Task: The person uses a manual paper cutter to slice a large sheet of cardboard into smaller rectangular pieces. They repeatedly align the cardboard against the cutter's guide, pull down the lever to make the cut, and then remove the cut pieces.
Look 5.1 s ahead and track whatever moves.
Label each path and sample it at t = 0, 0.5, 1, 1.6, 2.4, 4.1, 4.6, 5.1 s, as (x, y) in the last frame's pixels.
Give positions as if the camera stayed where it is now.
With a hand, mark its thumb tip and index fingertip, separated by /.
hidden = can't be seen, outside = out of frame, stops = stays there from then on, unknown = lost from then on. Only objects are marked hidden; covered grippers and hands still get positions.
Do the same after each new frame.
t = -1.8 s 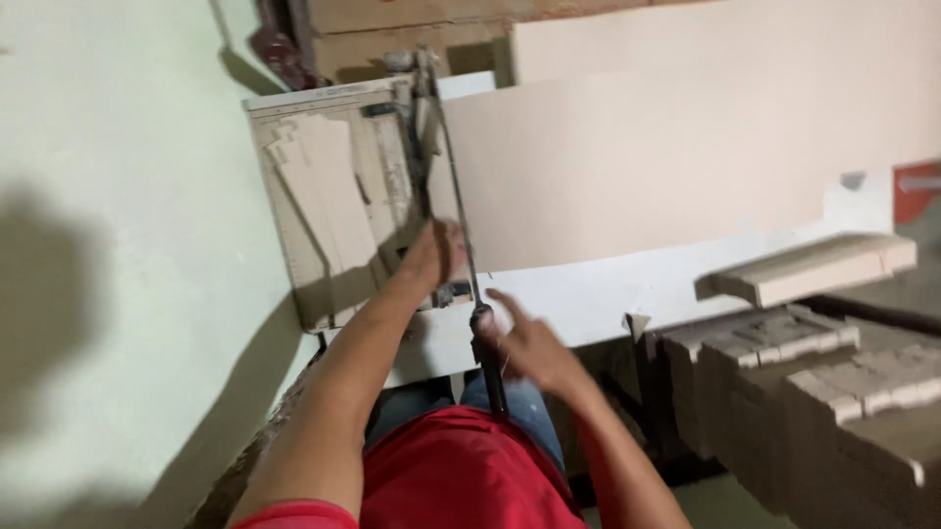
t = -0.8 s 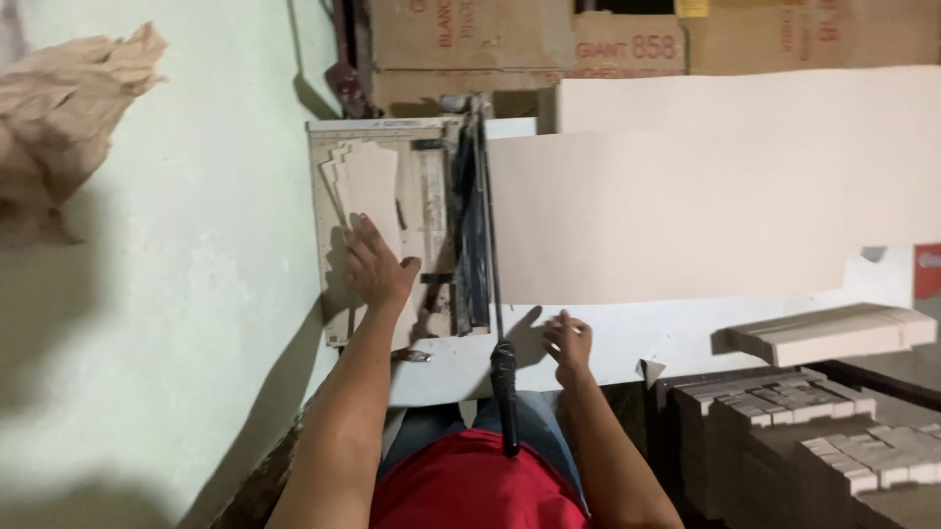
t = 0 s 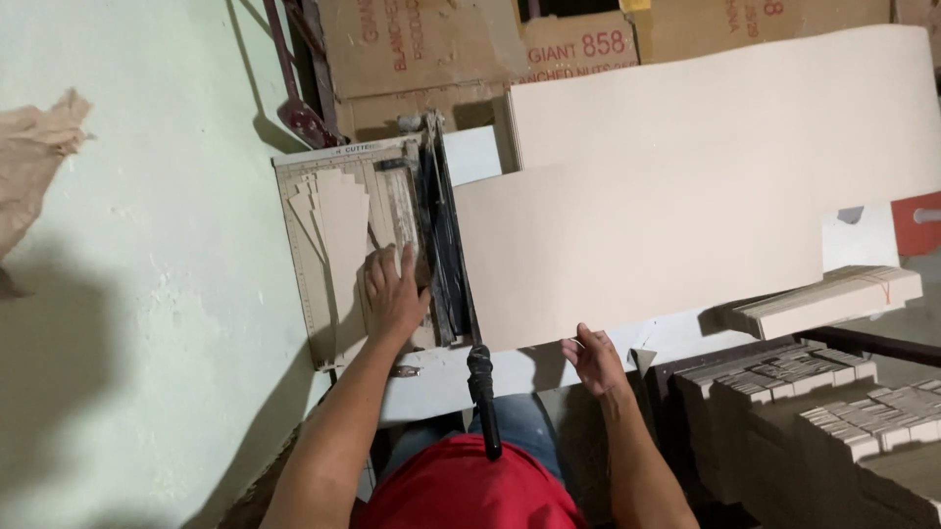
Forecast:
large beige cardboard sheet: (640, 247) (610, 235) (603, 216) (605, 207) (624, 224) (615, 223) (598, 235) (601, 235)
narrow cardboard strip: hidden hidden hidden (441, 226) (344, 264) hidden hidden hidden
narrow cardboard strip: hidden hidden hidden hidden hidden (390, 254) (344, 256) (344, 256)
left hand: (428, 292)/(407, 248) (442, 299)/(426, 258) (443, 298)/(432, 241) (443, 297)/(437, 238) (378, 328)/(379, 309) (427, 319)/(421, 324) (428, 304)/(426, 264) (451, 309)/(437, 245)
right hand: (580, 329)/(585, 342) (538, 322)/(539, 331) (526, 311)/(528, 321) (473, 386)/(482, 344) (561, 302)/(562, 316) (572, 298)/(583, 311) (541, 316)/(541, 327) (480, 379)/(492, 328)

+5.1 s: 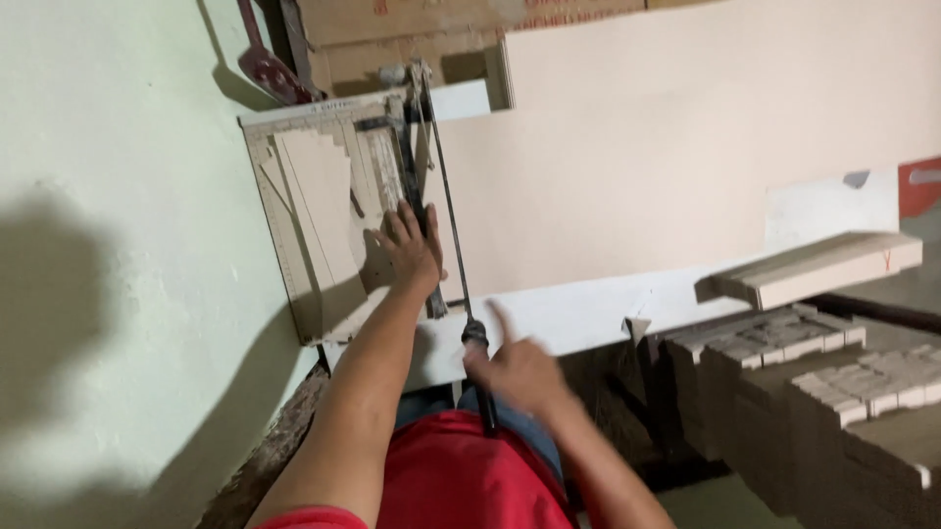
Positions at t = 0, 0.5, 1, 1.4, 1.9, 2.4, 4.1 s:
large beige cardboard sheet: (595, 194) (595, 194) (595, 194) (609, 213) (580, 190) (584, 192) hidden
narrow cardboard strip: hidden (435, 210) (440, 222) (329, 234) (322, 225) (322, 225) hidden
left hand: (443, 279)/(427, 211) (443, 277)/(429, 211) (472, 277)/(460, 258) (358, 295)/(365, 293) (453, 277)/(430, 215) (431, 278)/(426, 213) (402, 352)/(402, 338)
right hand: (476, 355)/(488, 301) (472, 358)/(485, 318) (484, 334)/(490, 314) (571, 274)/(570, 284) (524, 277)/(519, 290) (458, 372)/(474, 317) unknown

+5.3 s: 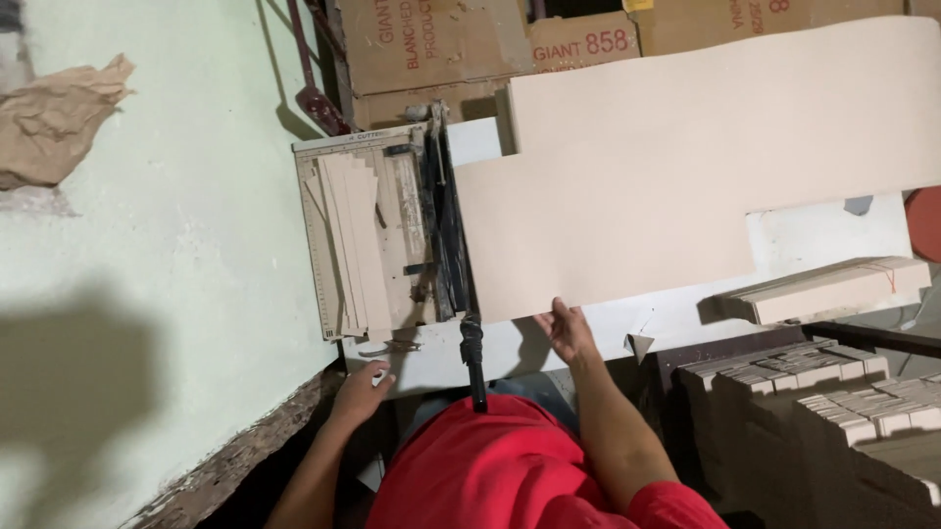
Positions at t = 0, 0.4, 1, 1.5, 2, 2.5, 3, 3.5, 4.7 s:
large beige cardboard sheet: (606, 225) (581, 208) (572, 203) (572, 203) (572, 203) (562, 213) (551, 194) stops
narrow cardboard strip: hidden hidden hidden (447, 224) (391, 234) (350, 231) (350, 231) (350, 231) hidden
left hand: (392, 372)/(387, 364) (427, 332)/(428, 321) (452, 278)/(442, 228) (450, 280)/(444, 228) (431, 303)/(422, 308) (426, 276)/(424, 250) (458, 289)/(440, 228) (454, 282)/(453, 236) (470, 288)/(441, 224)
right hand: (555, 299)/(561, 306) (522, 287)/(529, 291) (485, 294)/(500, 306) (464, 351)/(480, 318) (546, 285)/(560, 298) (527, 288)/(532, 298) (451, 325)/(482, 289) (455, 351)/(487, 312) (510, 287)/(513, 308)

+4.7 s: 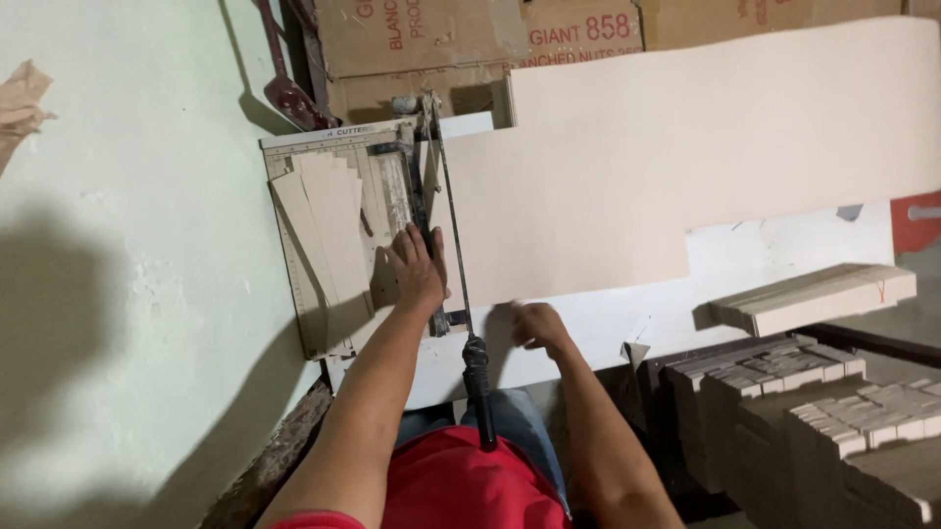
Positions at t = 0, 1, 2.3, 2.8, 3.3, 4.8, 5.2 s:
large beige cardboard sheet: (562, 212) (562, 212) (562, 212) (562, 212) (562, 212) (541, 209) (538, 210)
narrow cardboard strip: hidden (397, 252) (338, 244) (338, 244) (338, 244) hidden hidden
narrow cardboard strip: hidden hidden hidden (447, 226) (438, 236) (339, 232) (350, 228)
left hand: (467, 303)/(434, 231) (435, 311)/(430, 318) (444, 294)/(436, 231) (447, 291)/(437, 231) (438, 269)/(435, 276) (366, 264)/(322, 254) (412, 258)/(383, 229)
right hand: (510, 301)/(512, 322) (542, 303)/(546, 306) (465, 380)/(481, 333) (475, 371)/(484, 332) (530, 312)/(521, 314) (525, 286)/(520, 293) (526, 287)/(521, 297)

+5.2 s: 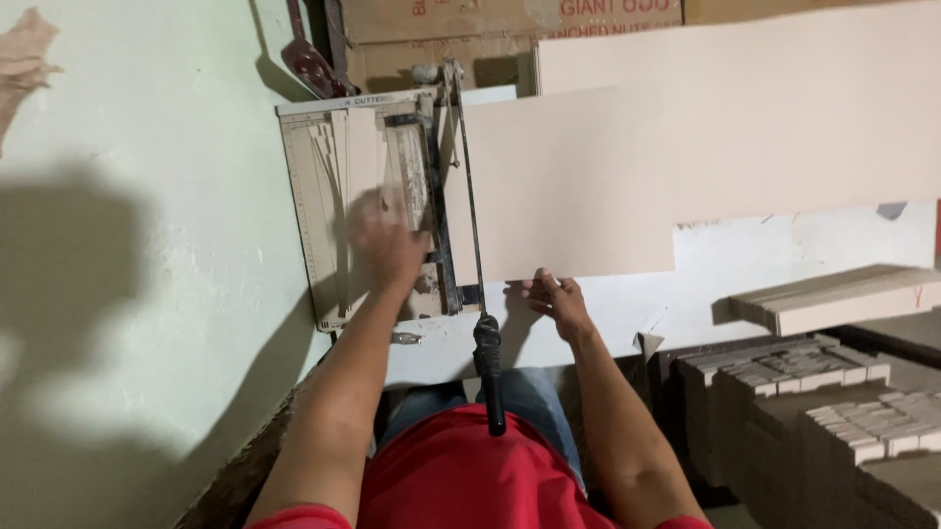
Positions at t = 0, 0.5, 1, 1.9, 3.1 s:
narrow cardboard strip: hidden hidden (458, 193) (368, 213) (356, 199)
left hand: (425, 231)/(397, 199) (456, 263)/(439, 202) (458, 260)/(451, 196) (391, 265)/(390, 249) (459, 270)/(449, 199)
right hand: (540, 266)/(535, 277) (497, 306)/(508, 282) (477, 350)/(493, 312) (473, 275)/(470, 263) (518, 293)/(516, 310)

